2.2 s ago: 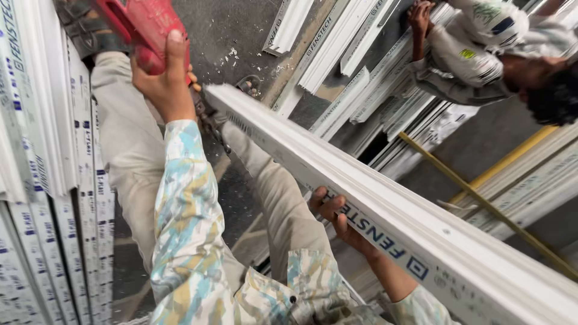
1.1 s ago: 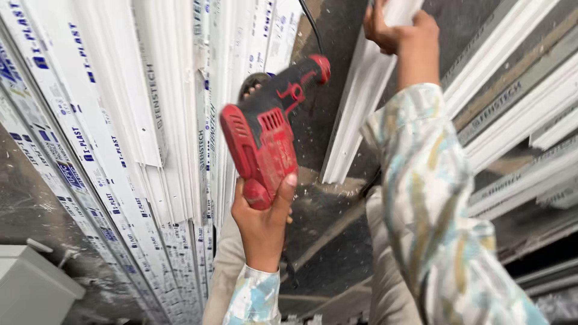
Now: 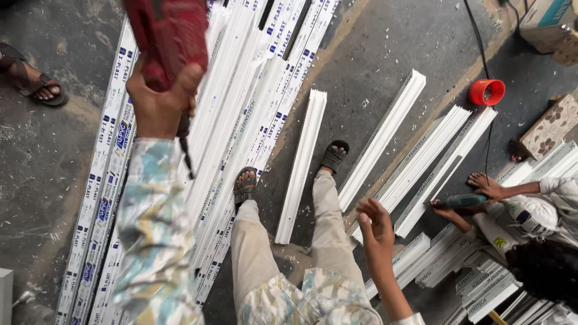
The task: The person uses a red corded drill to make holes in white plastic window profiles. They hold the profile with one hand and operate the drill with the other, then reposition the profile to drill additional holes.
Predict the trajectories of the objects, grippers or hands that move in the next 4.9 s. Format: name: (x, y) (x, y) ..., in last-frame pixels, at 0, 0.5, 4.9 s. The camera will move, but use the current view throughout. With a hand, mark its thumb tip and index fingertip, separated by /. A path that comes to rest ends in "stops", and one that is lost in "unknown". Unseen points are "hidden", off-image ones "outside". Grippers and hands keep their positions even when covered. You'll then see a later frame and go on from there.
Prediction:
red corded drill: (172, 41) (339, 193) (351, 165)
left hand: (193, 74)/(158, 55) (325, 201)/(344, 158) unknown
right hand: (362, 218)/(369, 201) (345, 210)/(340, 183) (344, 168)/(349, 165)

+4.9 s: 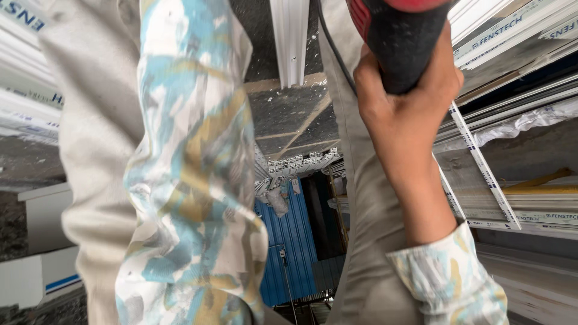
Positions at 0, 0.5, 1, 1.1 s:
red corded drill: (402, 27) outside outside outside
right hand: (375, 51)/(395, 32) (320, 35)/outside (297, 36)/outside (295, 45)/outside

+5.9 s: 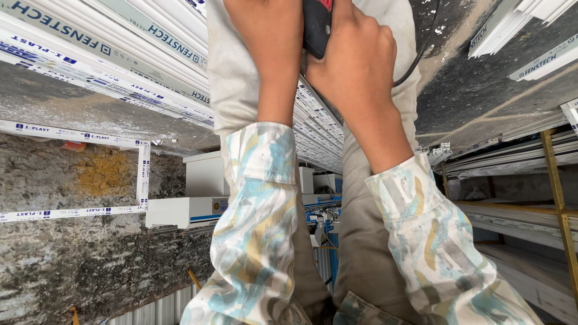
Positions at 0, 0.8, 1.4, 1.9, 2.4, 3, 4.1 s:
red corded drill: (317, 20) (331, 45) (332, 34) outside outside outside outside
right hand: (309, 47)/(332, 1) (323, 74)/(353, 26) (320, 51)/(342, 28) (308, 48)/outside (308, 54)/(318, 22) (320, 42)/(330, 27) (324, 33)/outside

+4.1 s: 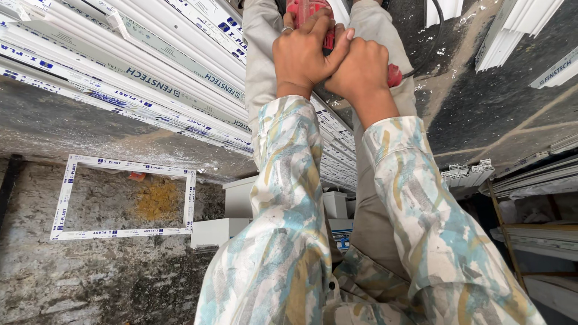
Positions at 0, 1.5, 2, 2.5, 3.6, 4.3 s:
red corded drill: (312, 20) (340, 34) (323, 73) (317, 116) (330, 133) (327, 101)
left hand: (349, 32)/(329, 22) (357, 26)/(335, 25) (320, 62)/(318, 58) (285, 45)/(306, 52) (312, 72)/(309, 86) (289, 47)/(286, 64)
right hand: (333, 65)/(340, 28) (348, 58)/(354, 37) (346, 117)/(350, 72) (351, 163)/(351, 116) (370, 165)/(355, 125) (389, 114)/(362, 61)

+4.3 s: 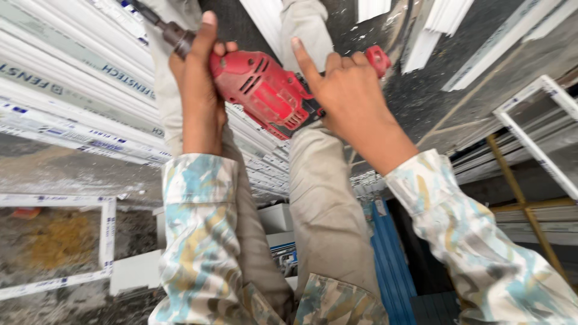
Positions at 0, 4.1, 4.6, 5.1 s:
red corded drill: (264, 90) outside outside outside
white plastic window profile: (266, 20) hidden hidden outside
left hand: (208, 18)/(207, 43) outside outside outside

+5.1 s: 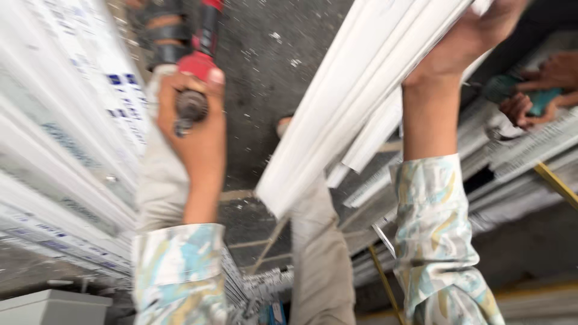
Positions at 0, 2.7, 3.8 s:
red corded drill: (197, 70) (247, 77) (257, 80)
left hand: (218, 74)/(199, 93) (258, 97)/(240, 98) (268, 92)/(249, 99)
right hand: outside (415, 76)/(447, 75) (550, 121)/(557, 55)

